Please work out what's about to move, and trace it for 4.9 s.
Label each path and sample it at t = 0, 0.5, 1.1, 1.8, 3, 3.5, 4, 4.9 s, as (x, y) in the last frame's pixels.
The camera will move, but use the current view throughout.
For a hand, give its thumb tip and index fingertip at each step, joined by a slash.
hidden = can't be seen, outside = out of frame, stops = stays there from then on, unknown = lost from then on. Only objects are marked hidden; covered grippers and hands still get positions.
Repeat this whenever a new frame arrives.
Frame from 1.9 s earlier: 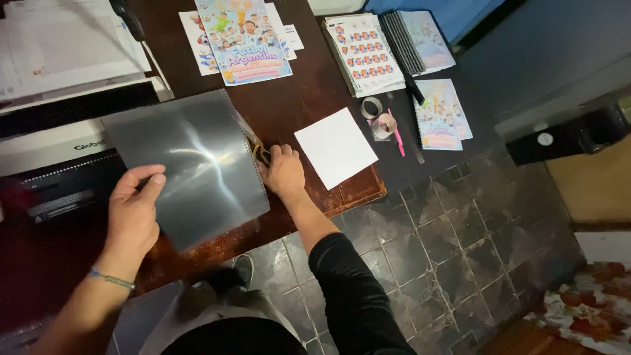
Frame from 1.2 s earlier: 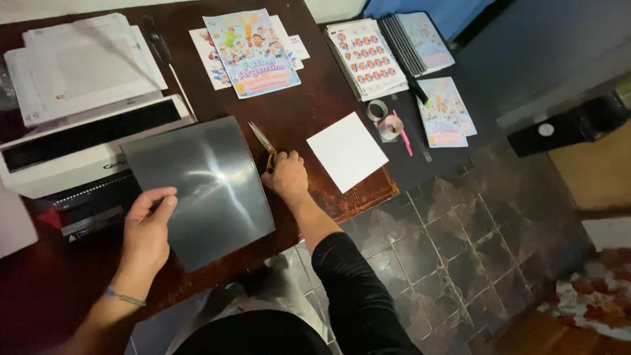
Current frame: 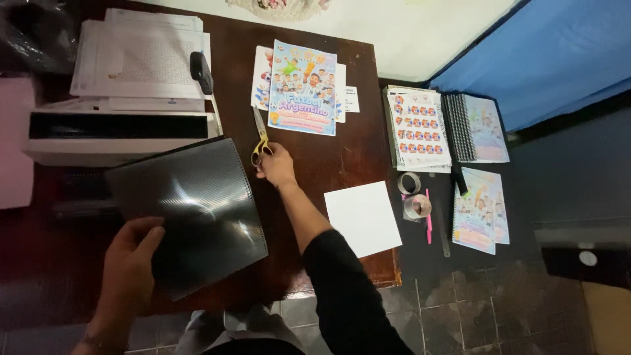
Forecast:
gold-handled scissors: (263, 138) (274, 153) (277, 156) (255, 125) (270, 138) stops
black plastic binding cover: (192, 215) (189, 207) (187, 206) (187, 210) (276, 211) (284, 230) (274, 223) (262, 218)
clear plastic binding cover: (192, 215) (189, 207) (188, 206) (187, 211) (299, 216) (310, 216) (311, 223) (344, 211)
left hand: (158, 230)/(162, 221) (156, 222)/(160, 214) (155, 221)/(159, 214) (153, 226)/(158, 218) (275, 204)/(291, 208) (285, 208)/(289, 208) (285, 217)/(284, 207) (243, 219)/(248, 208)
right hand: (261, 154)/(264, 146) (269, 170)/(273, 168) (286, 160)/(274, 168) (258, 128)/(262, 142) (277, 241)/(301, 211) (306, 232)/(306, 218) (320, 226)/(312, 212) (375, 210)/(367, 202)

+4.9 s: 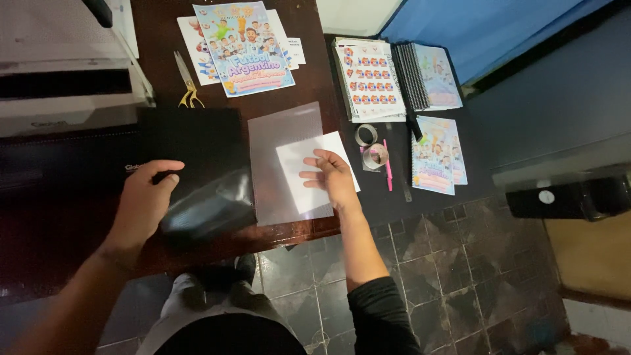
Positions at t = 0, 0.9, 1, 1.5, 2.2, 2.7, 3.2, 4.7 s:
black plastic binding cover: (197, 175) (213, 175) (214, 175) (215, 174) (223, 170) (223, 170) (225, 161) (225, 161)
clear plastic binding cover: (291, 164) (306, 164) (307, 166) (308, 168) (311, 163) (311, 162) (309, 167) (309, 167)
left hand: (177, 178)/(182, 167) (186, 178)/(195, 166) (191, 178)/(194, 167) (195, 176)/(186, 158) (213, 197)/(189, 162) (213, 196)/(195, 164) (210, 197)/(196, 170) (49, 219)/(51, 209)
right hand: (321, 159)/(314, 153) (336, 166)/(339, 153) (337, 168)/(342, 155) (338, 172)/(345, 159) (337, 173)/(347, 160) (341, 172)/(346, 160) (328, 177)/(341, 161) (148, 228)/(151, 219)

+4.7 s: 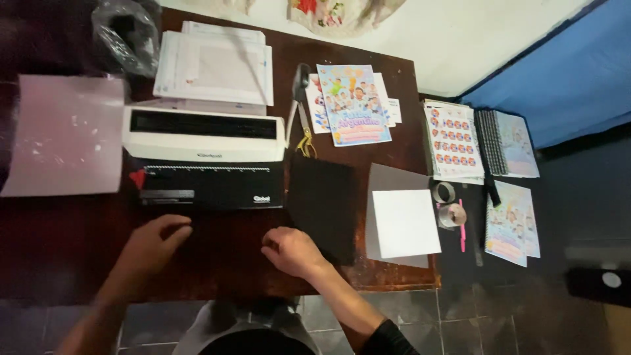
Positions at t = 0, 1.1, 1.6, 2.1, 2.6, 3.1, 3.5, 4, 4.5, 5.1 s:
bundle of printed pages with maze on top: (217, 69) (210, 74) (213, 77) (214, 78) (214, 74) (214, 69) (217, 67) (212, 56) (200, 38) (184, 41)
left hand: (187, 230)/(186, 220) (158, 92)/(159, 82) (158, 87)/(161, 80) (169, 83)/(168, 90) (176, 70)/(178, 73) (189, 56)/(195, 64) (188, 73)/(192, 70) (185, 65)/(191, 59) (162, 41)/(170, 35) (134, 17)/outside
right hand: (264, 250)/(267, 242) (242, 96)/(272, 94) (242, 110)/(257, 94) (243, 111)/(257, 95) (243, 112)/(257, 95) (242, 110)/(257, 95) (244, 110)/(257, 94) (231, 113)/(248, 80) (225, 86)/(243, 51) (223, 58)/(223, 48)

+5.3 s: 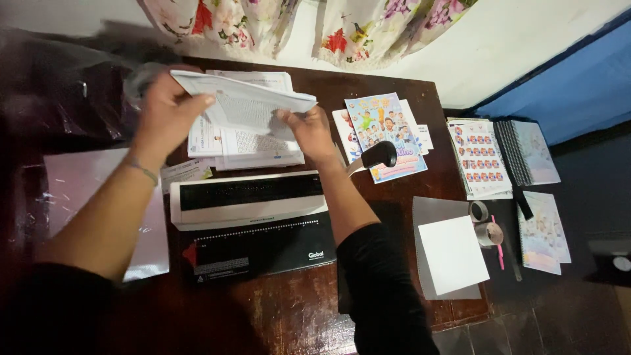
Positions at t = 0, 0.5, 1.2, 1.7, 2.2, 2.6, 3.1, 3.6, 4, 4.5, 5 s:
bundle of printed pages with maze on top: (246, 105) (254, 108) (215, 99) (257, 243) (359, 260) (379, 243) (387, 239) (385, 217) (362, 248) (357, 249) (357, 252)
left hand: (210, 99)/(202, 80) (224, 109)/(220, 93) (199, 122)/(193, 97) (249, 273)/(233, 250) (344, 268)/(341, 253) (362, 256)/(361, 239) (371, 247)/(371, 238) (370, 238)/(366, 224) (347, 251)/(339, 243) (346, 254)/(339, 245) (345, 257)/(339, 248)
right hand: (279, 113)/(278, 104) (282, 123)/(285, 112) (269, 132)/(273, 124) (319, 264)/(318, 253) (387, 274)/(386, 267) (402, 262)/(402, 248) (403, 248)/(401, 241) (406, 242)/(405, 226) (386, 264)/(384, 249) (414, 188)/(414, 190) (400, 165)/(414, 158)

